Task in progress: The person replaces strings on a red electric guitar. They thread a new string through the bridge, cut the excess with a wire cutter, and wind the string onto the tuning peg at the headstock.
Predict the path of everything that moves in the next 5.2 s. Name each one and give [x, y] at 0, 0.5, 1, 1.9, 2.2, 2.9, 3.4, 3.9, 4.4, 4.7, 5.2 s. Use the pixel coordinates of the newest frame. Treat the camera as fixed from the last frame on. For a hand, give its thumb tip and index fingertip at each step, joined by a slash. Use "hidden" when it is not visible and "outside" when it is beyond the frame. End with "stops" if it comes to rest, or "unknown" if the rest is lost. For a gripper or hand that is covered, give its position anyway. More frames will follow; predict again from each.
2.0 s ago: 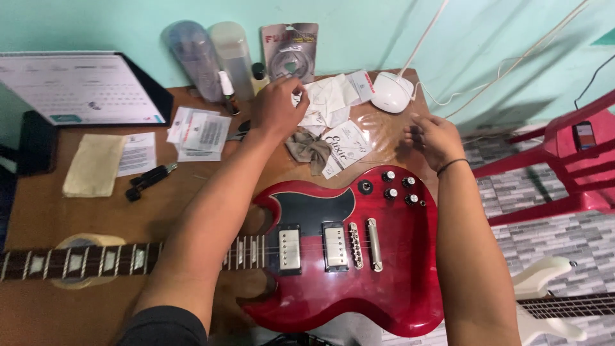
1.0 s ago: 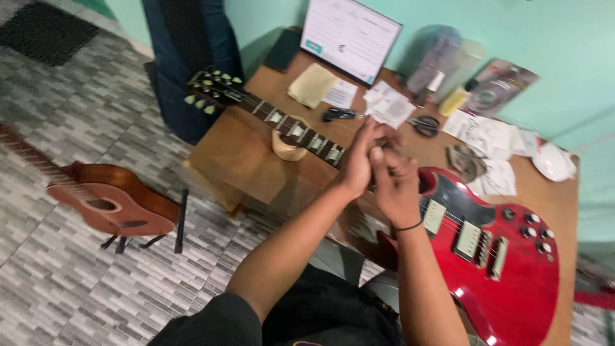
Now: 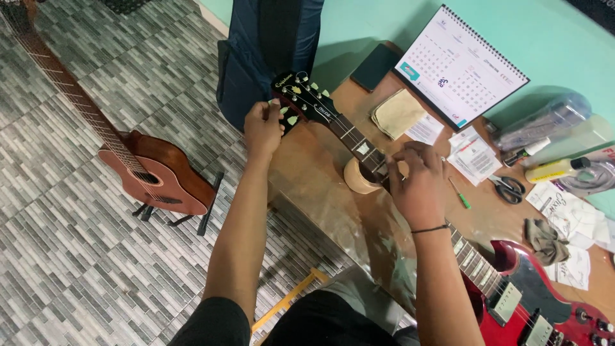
thin metal guitar string: [386, 163] [387, 163] [388, 162] [378, 165] [388, 162] [374, 167] [378, 162] [386, 159] [372, 166] [373, 163] [379, 162]
left hand: [273, 101]/[279, 111] [273, 101]/[276, 109] [272, 101]/[271, 100] [275, 103]/[274, 103] [275, 101]/[277, 107] [274, 108]/[273, 106] [277, 103]/[273, 98] [277, 104]/[270, 100] [273, 104]/[273, 97] [276, 104]/[275, 105] [291, 98]/[291, 87]
right hand: [390, 158]/[396, 162] [396, 159]/[395, 164] [395, 159]/[398, 161] [383, 164]/[383, 166] [392, 159]/[394, 164] [375, 164]/[380, 171] [383, 159]/[384, 162] [391, 154]/[392, 158] [375, 162]/[379, 167] [375, 159]/[380, 164] [386, 155]/[387, 160]

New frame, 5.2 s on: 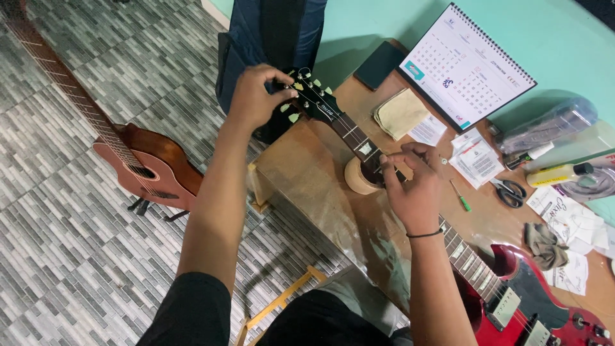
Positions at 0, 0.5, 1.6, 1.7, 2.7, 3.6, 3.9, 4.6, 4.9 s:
thin metal guitar string: [381, 161] [374, 164] [367, 154] [363, 152] [300, 87] [300, 87] [301, 86] [295, 82] [291, 83]
left hand: [292, 94]/[292, 83] [276, 65]/[271, 69] [273, 91]/[268, 95] [273, 91]/[267, 94] [261, 94]/[271, 99] [273, 94]/[276, 96] [277, 97]/[280, 97] [279, 98]/[279, 97] [269, 93]/[280, 104]
right hand: [387, 155]/[389, 160] [378, 164]/[379, 164] [371, 153]/[375, 153] [365, 148]/[369, 149] [299, 81]/[304, 93] [300, 80]/[304, 87] [302, 79]/[305, 89] [292, 77]/[297, 76] [289, 80]/[296, 85]

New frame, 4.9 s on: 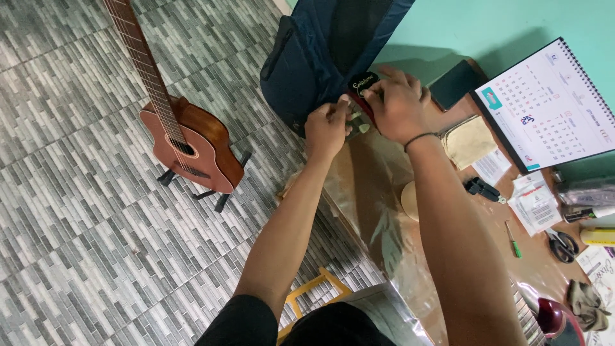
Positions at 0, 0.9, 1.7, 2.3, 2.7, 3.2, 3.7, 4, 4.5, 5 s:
thin metal guitar string: [367, 92] [370, 92] [371, 86] [371, 96] [375, 95] [373, 100] [371, 100] [373, 96] [376, 94] [383, 90]
left hand: [343, 99]/[349, 111] [348, 104]/[348, 97] [346, 104]/[347, 99] [340, 96]/[347, 102] [339, 100]/[349, 106] stops
right hand: [367, 90]/[370, 95] [369, 91]/[374, 93] [374, 82]/[376, 85] [373, 90]/[372, 97] [375, 89]/[377, 105] [365, 95]/[376, 94] [371, 102]/[376, 105] [378, 100]/[385, 106] [382, 92]/[383, 94] [389, 88]/[390, 83]

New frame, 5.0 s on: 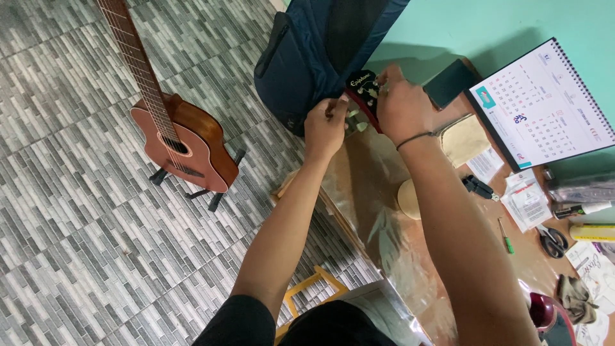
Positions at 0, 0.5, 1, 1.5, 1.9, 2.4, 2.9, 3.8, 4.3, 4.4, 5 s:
thin metal guitar string: [380, 88] [361, 90] [367, 87] [369, 90] [409, 86] [515, 141] outside outside [599, 320] [599, 326] outside
left hand: [344, 99]/[346, 107] [342, 99]/[345, 106] [369, 77]/[364, 79] [354, 86]/[350, 84] [365, 84]/[373, 69] [538, 177]/[534, 175] outside outside outside outside [541, 309]/[584, 278]
right hand: [385, 87]/[387, 82] [364, 90]/[369, 91] [372, 89]/[365, 95] [374, 88]/[373, 96] [412, 83]/[411, 90] [526, 112]/[518, 117] outside outside outside outside outside

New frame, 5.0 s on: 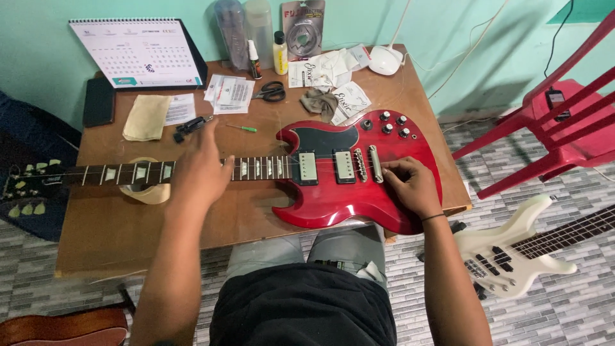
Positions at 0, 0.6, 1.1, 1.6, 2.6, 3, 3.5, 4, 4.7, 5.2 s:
thin metal guitar string: [317, 163] [371, 164] [373, 162] [398, 162] [381, 162] [426, 161] [396, 159] [413, 156] [399, 154] [382, 164]
left hand: [230, 162]/[217, 122] [352, 162]/[353, 160] [363, 162]/[358, 161] [358, 158]/[353, 156] [365, 158]/[362, 158] [360, 161]/[358, 166] [368, 162]/[367, 164] [363, 162]/[360, 168] [370, 164]/[371, 165] [378, 163]/[375, 167]
right hand: [384, 172]/[382, 164] [381, 172]/[381, 164] [382, 168]/[378, 157] [422, 165]/[423, 166] [384, 176]/[377, 163] [479, 171]/[483, 160] [397, 172]/[390, 157] [432, 162]/[428, 153] [408, 165]/[404, 139] [385, 168]/[383, 165]

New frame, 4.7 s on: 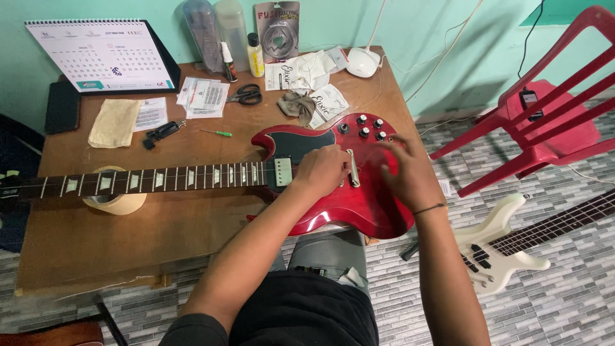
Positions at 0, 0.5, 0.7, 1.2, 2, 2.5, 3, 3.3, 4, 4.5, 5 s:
thin metal guitar string: [375, 159] [358, 168] [357, 168] [359, 169] [359, 171] [359, 172] [360, 170] [361, 171] [357, 168] stops
left hand: [347, 168]/[347, 169] [354, 168]/[351, 172] [346, 165]/[341, 169] [349, 177]/[343, 181] [344, 173]/[334, 170] [337, 168]/[340, 172] [327, 169]/[334, 171] [328, 173]/[335, 167] [337, 166]/[343, 161] [338, 169]/[338, 168] [338, 168]/[340, 168]
right hand: [385, 169]/[380, 143] [362, 172]/[361, 169] [361, 172]/[359, 170] [362, 173]/[361, 170] [361, 174]/[363, 174] [361, 175]/[362, 175] [364, 173]/[363, 171] [366, 174]/[365, 171] [359, 171]/[359, 168] [361, 172]/[360, 170] [365, 167]/[365, 166]

